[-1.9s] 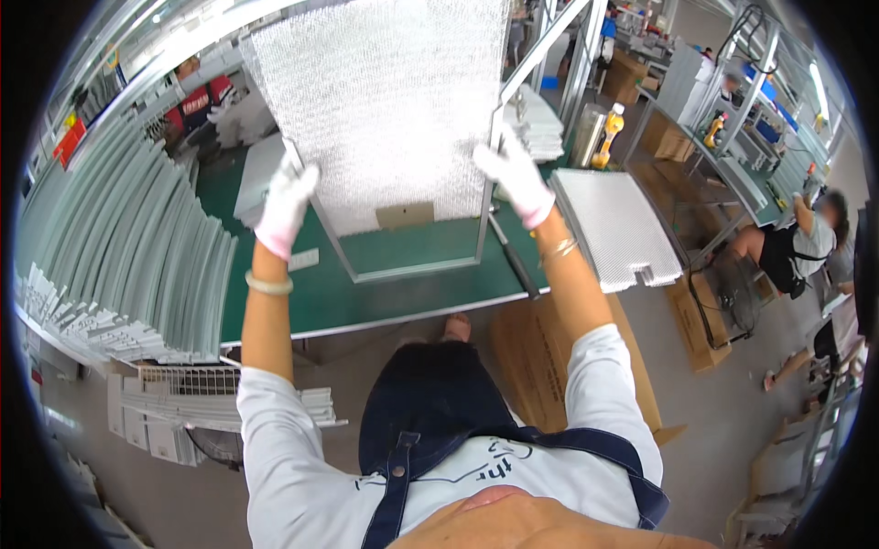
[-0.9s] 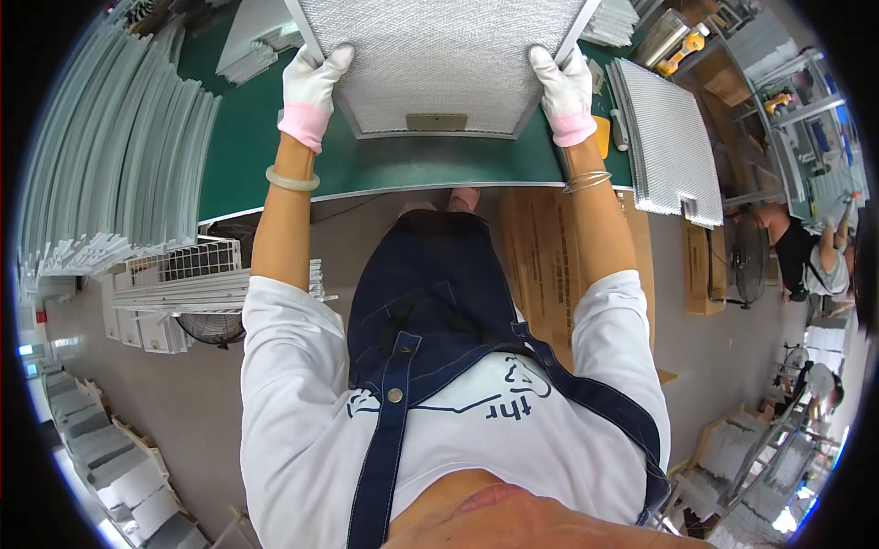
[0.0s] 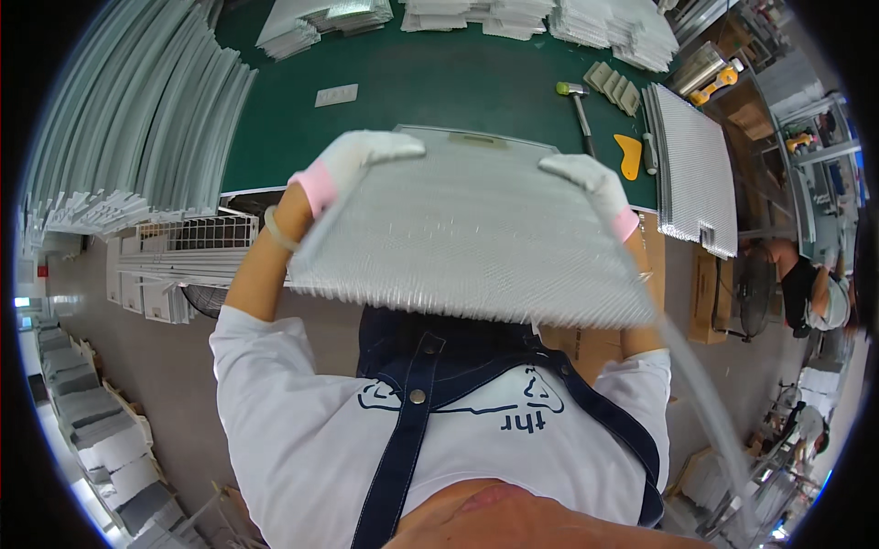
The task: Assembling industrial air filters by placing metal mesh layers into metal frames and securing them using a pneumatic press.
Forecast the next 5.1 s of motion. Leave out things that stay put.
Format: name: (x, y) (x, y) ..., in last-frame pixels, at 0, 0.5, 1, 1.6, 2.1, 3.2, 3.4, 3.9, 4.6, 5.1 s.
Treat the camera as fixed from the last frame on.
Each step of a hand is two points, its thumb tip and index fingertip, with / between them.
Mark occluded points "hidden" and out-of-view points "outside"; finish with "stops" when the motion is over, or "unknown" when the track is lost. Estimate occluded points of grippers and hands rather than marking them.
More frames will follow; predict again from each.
metal-framed mesh filter: (467, 220) (506, 56) (504, 56) (502, 58) (477, 233) (494, 88) (504, 64) (509, 59) (497, 254) (501, 265)
left hand: (394, 166)/(416, 148) (418, 133)/(421, 118) (420, 132)/(419, 110) (422, 124)/(422, 108) (400, 225)/(399, 197) (395, 93)/(392, 72) (384, 22)/(383, 9) (392, 9)/outside (440, 151)/(454, 139) (439, 146)/(451, 143)
right hand: (559, 184)/(544, 161) (562, 117)/(562, 110) (561, 118)/(560, 109) (559, 123)/(561, 115) (556, 192)/(546, 178) (626, 125)/(639, 126) (619, 63)/(620, 59) (663, 49)/(658, 52) (613, 199)/(608, 207) (645, 191)/(640, 163)

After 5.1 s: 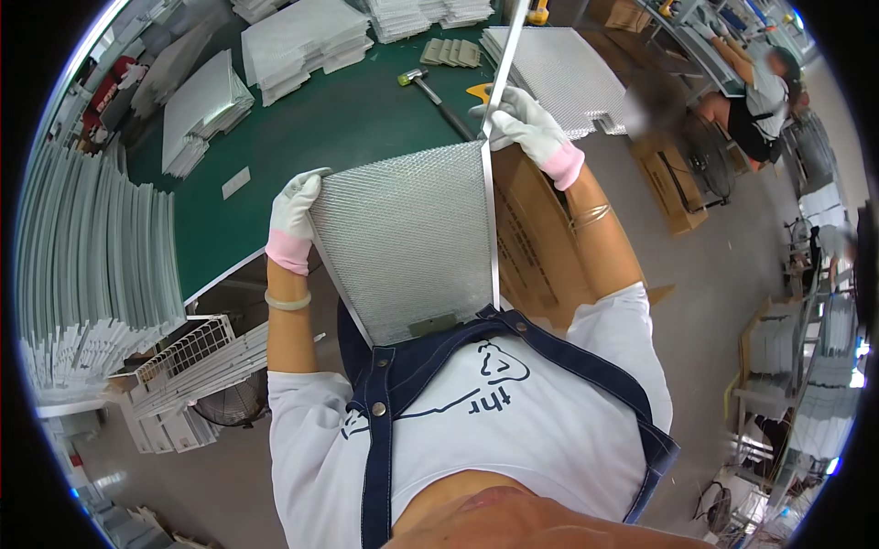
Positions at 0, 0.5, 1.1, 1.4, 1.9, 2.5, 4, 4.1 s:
left hand: (314, 180)/(324, 174) (317, 176)/(329, 170) (316, 156)/(347, 127) (343, 152)/(354, 143) (353, 160)/(359, 149) (324, 178)/(323, 157) (326, 178)/(322, 166) (326, 176)/(322, 165)
right hand: (494, 114)/(482, 96) (473, 136)/(456, 128) (483, 152)/(467, 146) (477, 157)/(478, 155) (433, 163)/(440, 156) (416, 164)/(432, 162) stops

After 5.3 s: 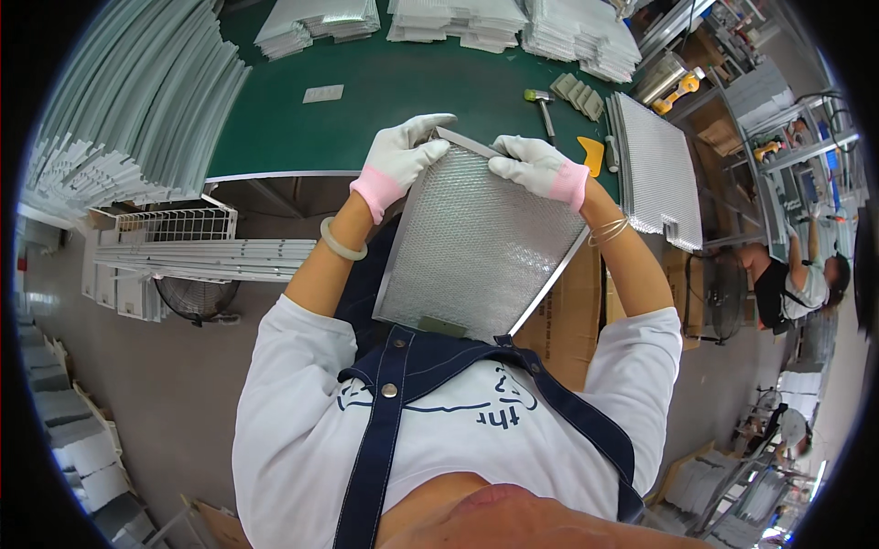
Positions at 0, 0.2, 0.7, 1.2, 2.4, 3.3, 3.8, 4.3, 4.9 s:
metal-framed mesh filter: (477, 240) (477, 241) (475, 242) (469, 247) (415, 70) (409, 69) stops
mallet with green tip and black handle: (547, 122) (547, 122) (547, 122) (547, 122) (547, 122) (559, 151) (633, 111) (582, 129) (631, 82)
left hand: (444, 146)/(448, 122) (449, 146)/(454, 124) (442, 157)/(451, 130) (441, 153)/(451, 132) (543, 104)/(516, 58) (541, 96)/(512, 67) (545, 91)/(514, 62) (543, 86)/(508, 63) (539, 85)/(510, 66)
right hand: (491, 165)/(493, 162) (493, 167)/(494, 165) (494, 172)/(500, 166) (489, 176)/(496, 162) (504, 132)/(510, 122) (573, 143)/(539, 147) (624, 110)/(613, 130) (578, 120)/(561, 138) (617, 92)/(626, 102)

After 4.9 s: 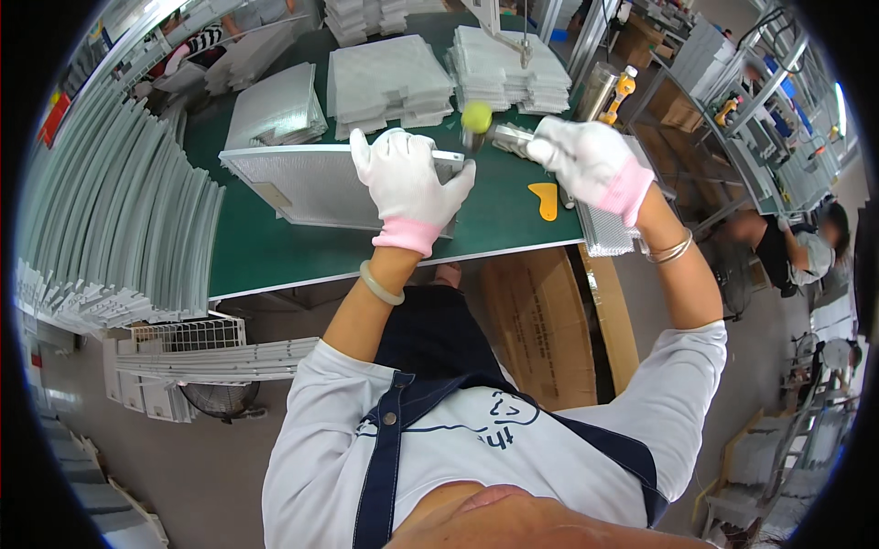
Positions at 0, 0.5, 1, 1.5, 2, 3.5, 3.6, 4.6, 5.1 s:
mallet with green tip and black handle: (533, 143) (527, 132) (512, 176) (492, 208) stops
gray pneumatic riveting tool: (492, 14) (492, 14) (492, 14) (492, 14) outside (428, 56) (432, 56) (439, 55) (439, 57)
left hand: (463, 165)/(430, 158) (465, 163)/(433, 161) (471, 165)/(436, 156) (465, 163)/(432, 155) (472, 164)/(435, 147) (480, 152)/(436, 125) stops
right hand: (533, 149)/(546, 152) (523, 130)/(538, 137) (506, 175)/(507, 170) outside outside outside outside outside unknown

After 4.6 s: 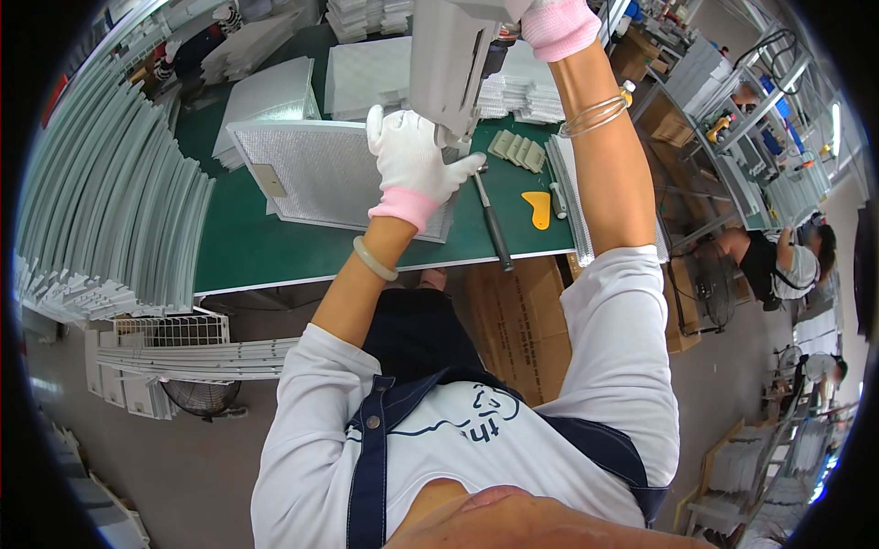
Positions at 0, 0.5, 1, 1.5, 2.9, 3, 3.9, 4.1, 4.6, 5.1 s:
metal-framed mesh filter: (341, 176) (343, 175) (342, 175) (352, 179) (461, 146) stops
gray pneumatic riveting tool: (457, 58) (458, 60) (459, 62) (561, 33) hidden hidden outside outside outside outside
left hand: (478, 158)/(445, 132) (477, 156)/(444, 131) (475, 158)/(455, 136) (285, 148)/(225, 135) (451, 66)/(435, 40) (460, 75)/(438, 54) (454, 74)/(433, 60) (449, 73)/(428, 60) (474, 79)/(430, 57) (474, 81)/(429, 64)

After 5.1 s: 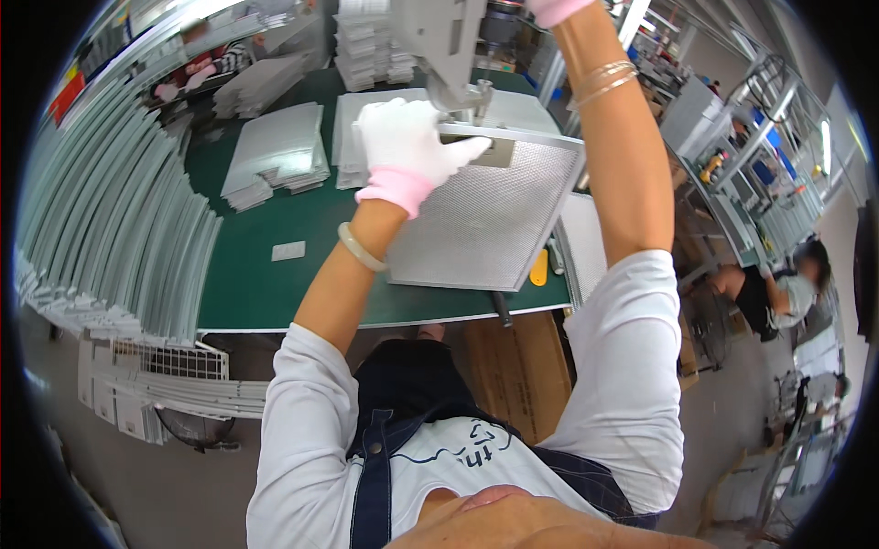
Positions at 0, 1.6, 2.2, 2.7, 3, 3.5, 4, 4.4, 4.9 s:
metal-framed mesh filter: (471, 210) (472, 214) (80, 168) hidden hidden hidden hidden hidden hidden
gray pneumatic riveting tool: (456, 38) hidden (540, 44) stops
thin notched mesh sheet: (275, 145) (275, 145) (275, 145) (275, 145) (275, 145) (275, 145) (272, 146) (269, 139) (298, 169)
left hand: (481, 147)/(439, 128) (452, 136)/(452, 115) unknown
right hand: outside (651, 72)/(661, 56) (496, 271)/(509, 253) (492, 262)/(500, 253) (499, 259)/(504, 258) (321, 195)/(328, 170) (294, 177)/(303, 158) (290, 173)/(302, 152) (372, 205)/(399, 168)

